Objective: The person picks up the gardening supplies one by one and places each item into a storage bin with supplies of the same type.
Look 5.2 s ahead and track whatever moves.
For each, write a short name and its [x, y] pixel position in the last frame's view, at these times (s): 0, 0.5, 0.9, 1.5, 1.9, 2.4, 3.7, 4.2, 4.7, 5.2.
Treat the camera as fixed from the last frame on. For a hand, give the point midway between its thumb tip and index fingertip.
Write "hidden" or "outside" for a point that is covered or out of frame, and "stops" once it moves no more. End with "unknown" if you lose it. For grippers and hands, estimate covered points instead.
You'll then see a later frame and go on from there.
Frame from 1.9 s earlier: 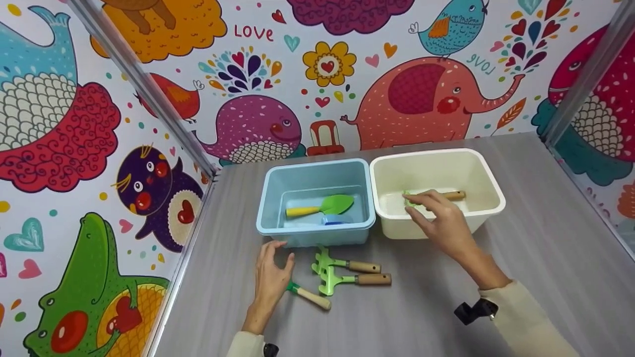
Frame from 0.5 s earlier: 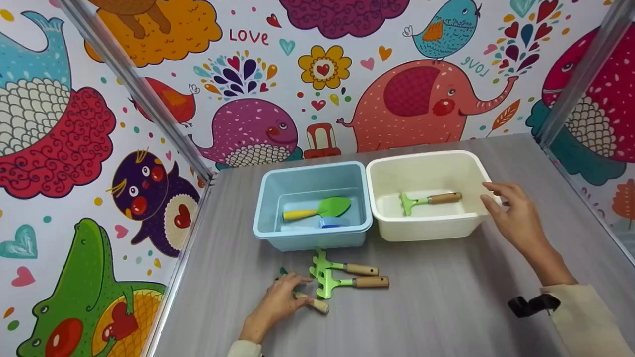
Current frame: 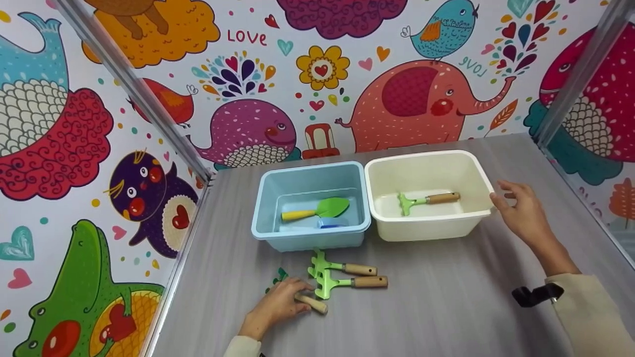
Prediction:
dark green hand rake with pale wooden handle: [297, 295] [297, 295] [298, 295] [300, 296] [301, 299] [306, 304] [319, 281] [321, 276] [328, 262] [336, 251]
left hand: [313, 305] [309, 305] [309, 306] [313, 306] [315, 308] [321, 313] [329, 279] [331, 272] [336, 256] [345, 245]

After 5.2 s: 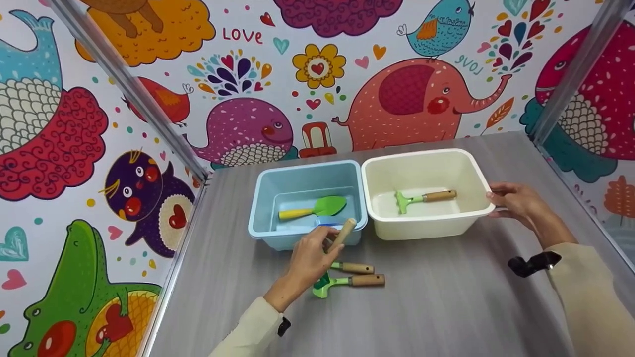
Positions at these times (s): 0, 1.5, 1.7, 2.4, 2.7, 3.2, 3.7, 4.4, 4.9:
dark green hand rake with pale wooden handle: [332, 250] [368, 213] [373, 211] [384, 180] [388, 174] [400, 170] [408, 170] [402, 181] [405, 190]
left hand: [341, 244] [373, 205] [377, 200] [382, 171] [383, 162] [400, 159] [413, 160] [410, 177] [410, 185]

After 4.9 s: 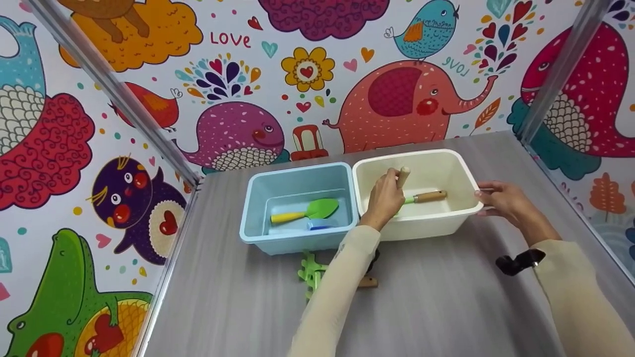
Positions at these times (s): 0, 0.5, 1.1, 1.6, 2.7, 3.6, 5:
dark green hand rake with pale wooden handle: [396, 191] [398, 194] [400, 202] [409, 208] [423, 212] stops
left hand: [400, 186] [402, 189] [404, 196] [410, 193] [394, 215] [370, 267] [358, 288]

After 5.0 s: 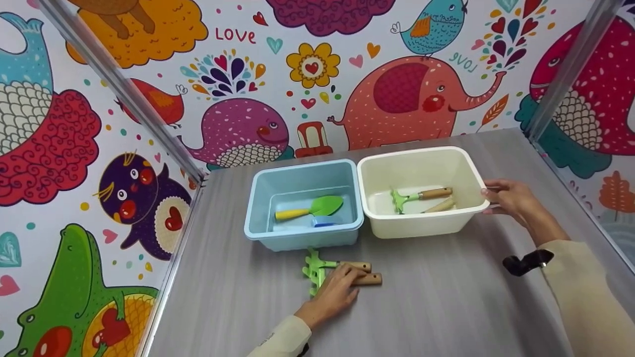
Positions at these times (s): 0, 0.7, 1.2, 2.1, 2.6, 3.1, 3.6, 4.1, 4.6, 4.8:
light green hand rake with brown wooden handle: [346, 280] [346, 279] [349, 276] [361, 266] [364, 258] [371, 247] [376, 231] [382, 216] [387, 205] [385, 199]
left hand: [362, 285] [361, 282] [361, 278] [372, 269] [376, 262] [385, 252] [389, 239] [398, 225] [404, 213] [401, 206]

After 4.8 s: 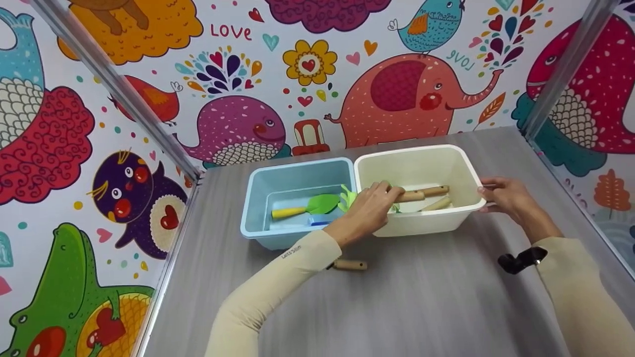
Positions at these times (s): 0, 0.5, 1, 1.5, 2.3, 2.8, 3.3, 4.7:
light green hand rake with brown wooden handle: [382, 198] [389, 181] [406, 179] [409, 184] [406, 189] [399, 191] [401, 209] [401, 209]
left hand: [398, 204] [402, 187] [420, 185] [420, 187] [416, 190] [408, 190] [415, 191] [410, 206]

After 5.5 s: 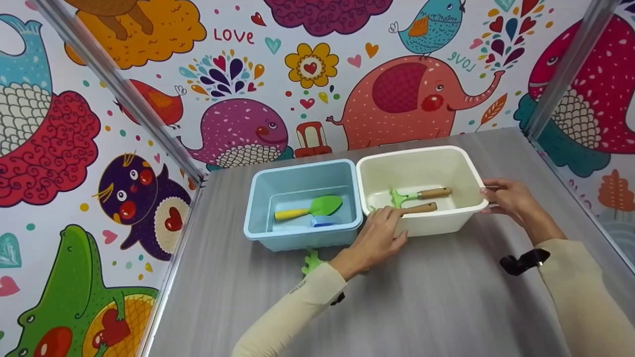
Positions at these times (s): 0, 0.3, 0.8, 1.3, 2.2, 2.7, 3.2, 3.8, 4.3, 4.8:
left hand: [408, 225] [404, 234] [395, 249] [376, 262] [356, 270] [351, 271] [347, 269] stops

